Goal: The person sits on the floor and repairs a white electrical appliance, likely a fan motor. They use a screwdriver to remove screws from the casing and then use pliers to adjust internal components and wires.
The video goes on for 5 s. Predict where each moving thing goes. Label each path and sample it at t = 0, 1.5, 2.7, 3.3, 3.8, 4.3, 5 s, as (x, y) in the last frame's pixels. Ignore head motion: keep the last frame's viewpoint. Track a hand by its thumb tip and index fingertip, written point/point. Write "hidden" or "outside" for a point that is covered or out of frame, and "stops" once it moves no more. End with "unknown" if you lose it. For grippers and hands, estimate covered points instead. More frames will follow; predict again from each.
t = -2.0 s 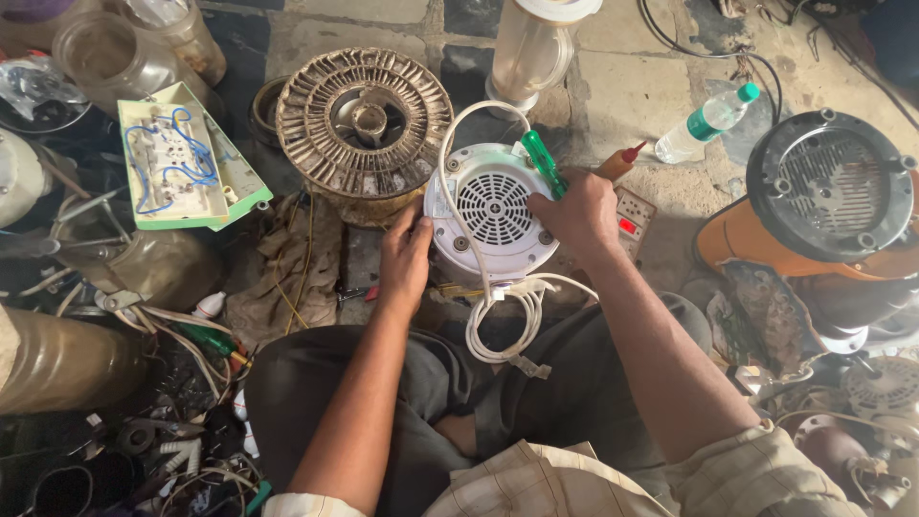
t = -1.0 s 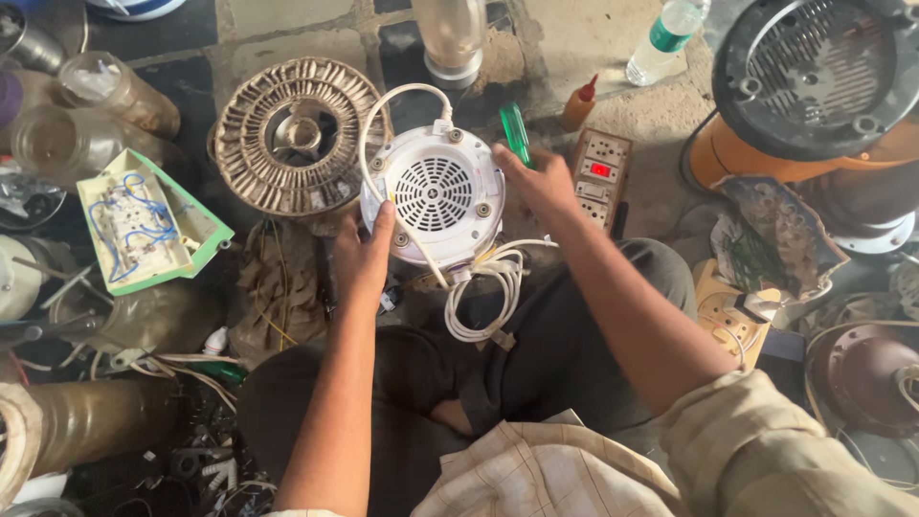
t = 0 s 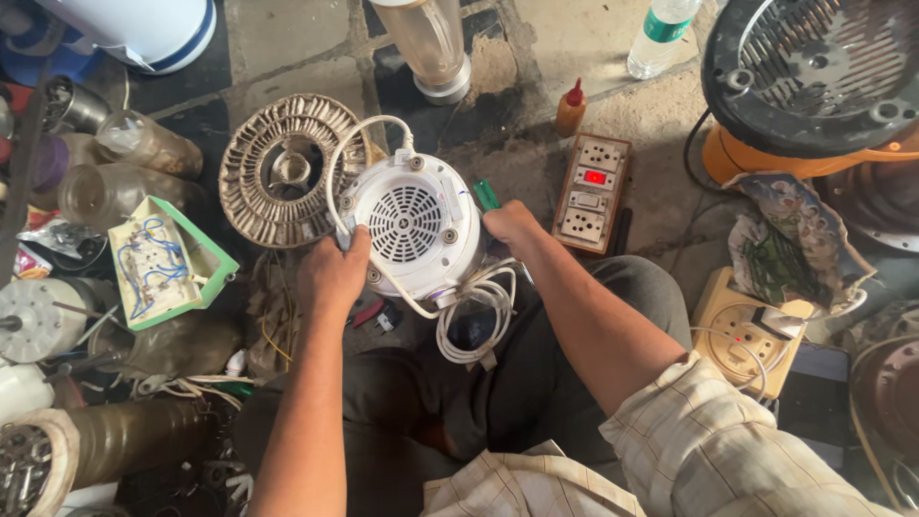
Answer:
white blender motor base with cord: (414, 227) (412, 227) (407, 256) (407, 262) (407, 265) (413, 262) (422, 267)
green-handled screwdriver: (490, 201) (488, 201) (481, 190) (479, 192) (477, 192) (498, 192) (499, 177)
left hand: (363, 229)/(345, 251) (361, 230)/(342, 250) (339, 273)/(348, 276) (348, 282)/(351, 275) (348, 284)/(347, 275) (351, 282)/(350, 274) (353, 290)/(358, 281)
right hand: (487, 222)/(483, 225) (481, 221)/(478, 224) (484, 211)/(483, 212) (473, 206)/(485, 203) (477, 213)/(484, 201) (498, 215)/(501, 205) (467, 212)/(465, 237)

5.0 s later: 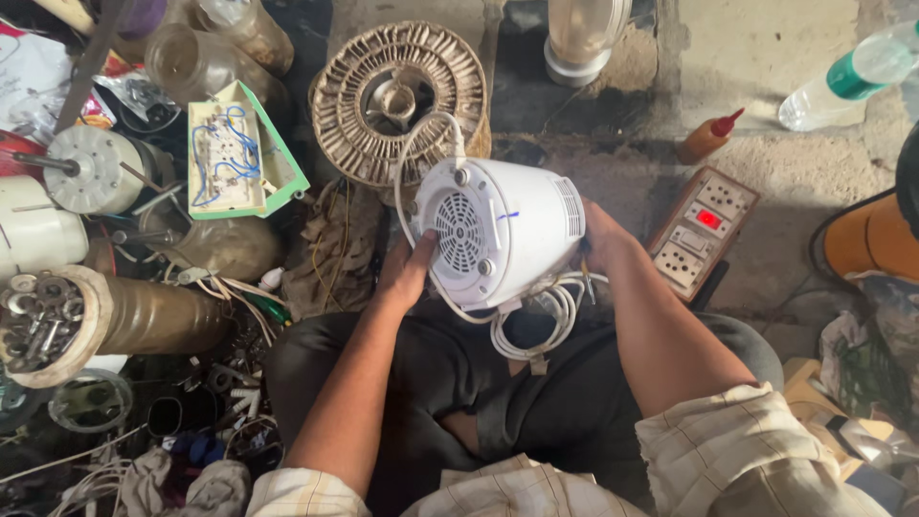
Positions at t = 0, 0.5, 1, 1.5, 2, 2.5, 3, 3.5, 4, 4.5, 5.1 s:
white blender motor base with cord: (500, 233) (536, 212) (512, 212) (504, 221) (501, 208) (505, 209) (513, 206) (515, 205) (525, 200) stops
green-handled screwdriver: (618, 166) (628, 154) (639, 136) (560, 173) (527, 176) (518, 168) (519, 168) (520, 167) (688, 92) (687, 101) (676, 102)
left hand: (429, 233)/(431, 225) (451, 217)/(446, 197) (467, 233)/(479, 219) (440, 238)/(426, 233) (456, 224)/(426, 199) (527, 238)/(456, 161) (529, 240)/(457, 161) (529, 239)/(460, 161) (530, 240)/(462, 161) (525, 236)/(455, 166) (525, 237)/(456, 167)
right hand: (563, 190)/(550, 215) (616, 162)/(591, 166) (568, 162)/(584, 127) (506, 207)/(529, 151) (505, 213)/(525, 149) (491, 204)/(522, 154) (495, 207)/(524, 154) (499, 208)/(526, 151) (660, 91)/(659, 81) (658, 101)/(658, 81) (650, 105)/(649, 87)

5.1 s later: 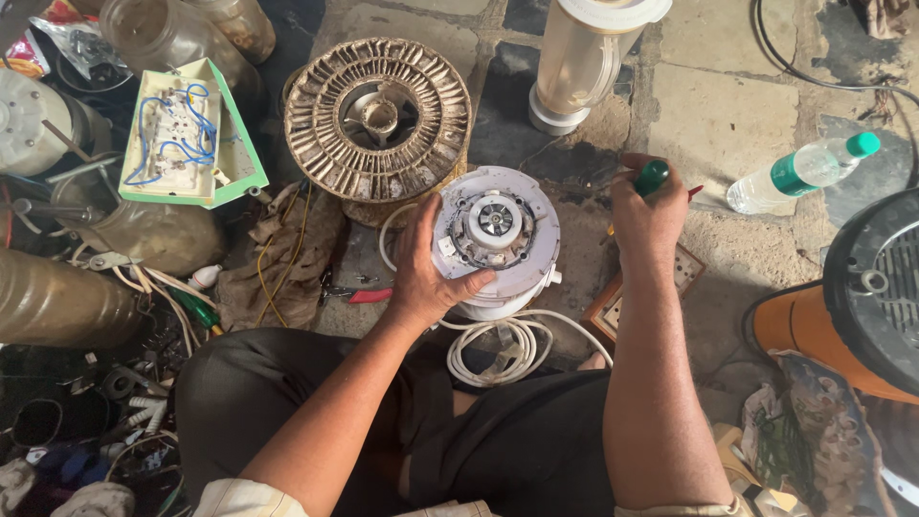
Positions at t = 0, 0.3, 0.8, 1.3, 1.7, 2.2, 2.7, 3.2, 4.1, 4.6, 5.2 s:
green-handled screwdriver: (649, 181) (647, 182) (646, 177) (633, 179) (633, 179) (608, 188) (591, 188) (585, 188) (606, 192) (602, 192) (607, 182)
left hand: (494, 280)/(435, 196) (493, 280)/(435, 197) (504, 266)/(459, 191) (528, 245)/(483, 191) (516, 241)/(481, 185) (513, 241)/(486, 182) (515, 241)/(487, 181) (517, 241)/(487, 181) (379, 174)/(414, 173) (383, 178)/(422, 185) (410, 177)/(445, 184)
right hand: (627, 178)/(628, 161) (625, 177)/(626, 161) (622, 162)/(621, 159) (608, 164)/(610, 161) (609, 165)/(613, 157) (586, 178)/(587, 171) (565, 181)/(571, 176) (561, 183)/(564, 177) (583, 186)/(587, 178) (581, 188)/(587, 181) (589, 167)/(589, 165)

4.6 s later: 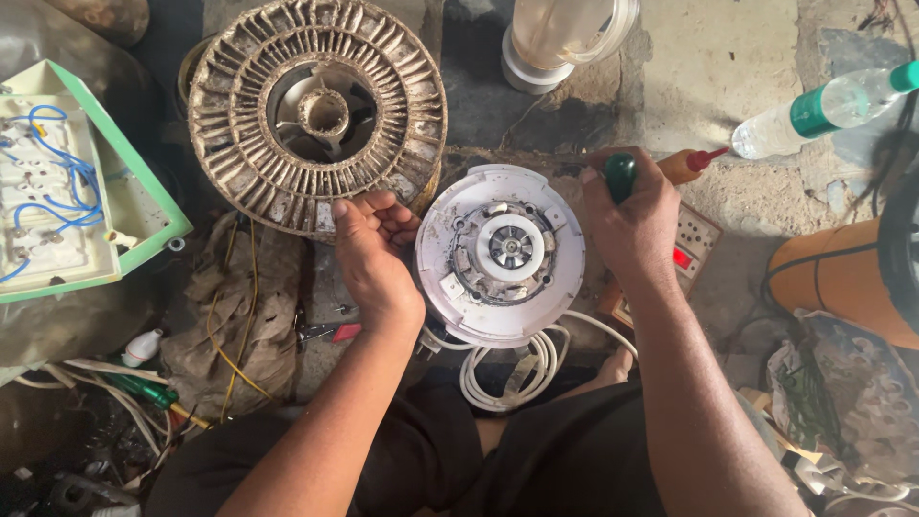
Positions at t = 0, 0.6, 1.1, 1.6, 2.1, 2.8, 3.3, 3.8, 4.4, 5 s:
white blender motor base with cord: (501, 256) (502, 256) (512, 254) (503, 253) (510, 248) (516, 256) (520, 255) (519, 255) (512, 253) (509, 254)
green-handled screwdriver: (619, 177) (632, 171) (641, 278) (497, 276) (585, 263) (737, 203) (658, 186) (679, 209) (587, 171) (582, 187)
left hand: (335, 207)/(388, 202) (375, 207)/(420, 198) (398, 197)/(438, 195) (396, 194)/(438, 191) (398, 194)/(438, 193) (400, 198)/(442, 199) (441, 207)/(452, 188) (553, 274)/(509, 202) (542, 274)/(507, 200) (540, 277)/(510, 202)
right hand: (592, 175)/(597, 162) (609, 153)/(604, 147) (758, 267)/(659, 254) (505, 252)/(508, 235) (592, 249)/(605, 242) outside/(776, 196) (804, 164)/(675, 179) (893, 192)/(722, 197) (700, 73)/(640, 109) (647, 119)/(574, 172)

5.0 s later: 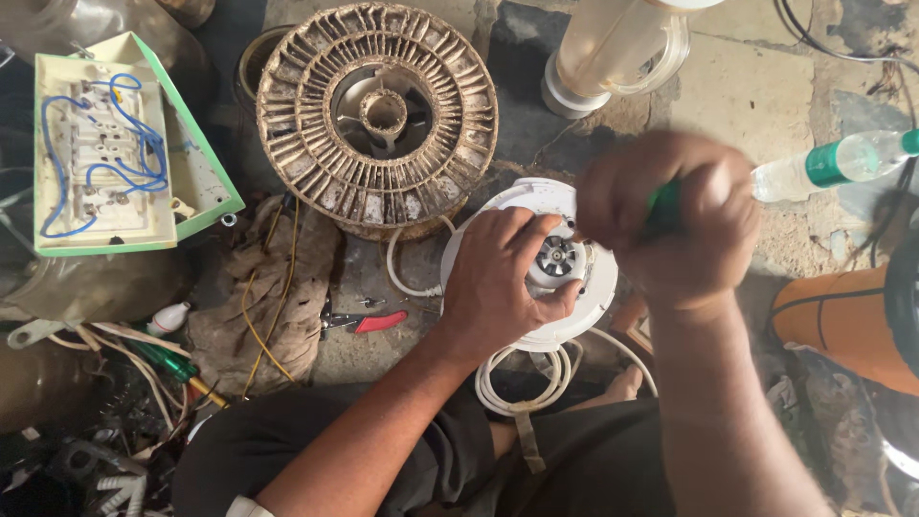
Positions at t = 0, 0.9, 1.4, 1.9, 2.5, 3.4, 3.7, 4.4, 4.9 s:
green-handled screwdriver: (661, 210) (653, 199) (687, 225) (671, 185) (691, 211) (700, 191) (643, 175) (631, 185) (662, 201)
right hand: (736, 160)/(647, 196) (798, 125)/(680, 192) (839, 171)/(660, 192) (810, 152)/(716, 164) (803, 150)/(684, 203) (836, 148)/(690, 165) (558, 201)/(585, 185) (589, 245)/(592, 210) (591, 249)/(597, 201)

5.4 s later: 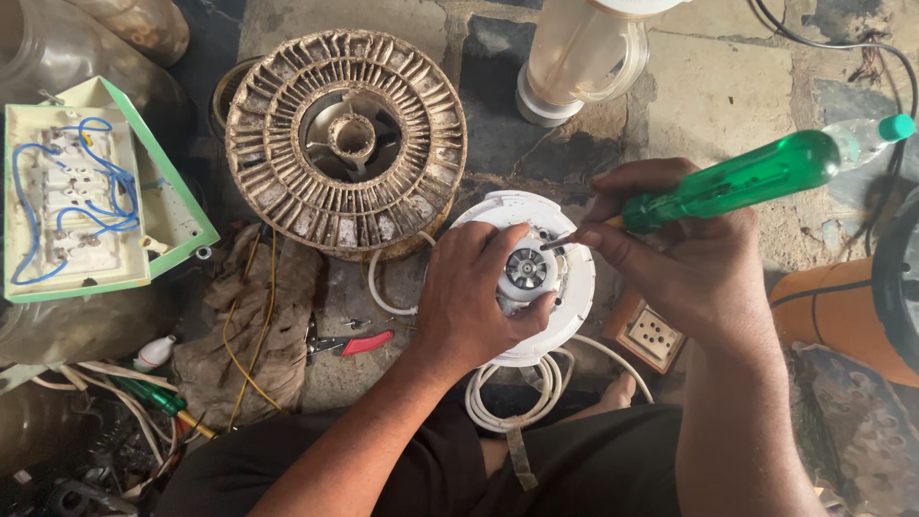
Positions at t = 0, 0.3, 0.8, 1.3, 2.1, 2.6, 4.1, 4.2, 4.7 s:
green-handled screwdriver: (682, 198) (630, 209) (593, 211) (626, 238) (590, 242) (584, 240) (546, 253) (540, 263) (557, 251)
right hand: (587, 240)/(606, 183) (549, 253)/(556, 198) (527, 256)/(536, 211) (788, 188)/(669, 235) (663, 166)/(582, 256) (693, 169)/(581, 235) (555, 270)/(531, 225) (559, 276)/(546, 233) (571, 269)/(544, 220)

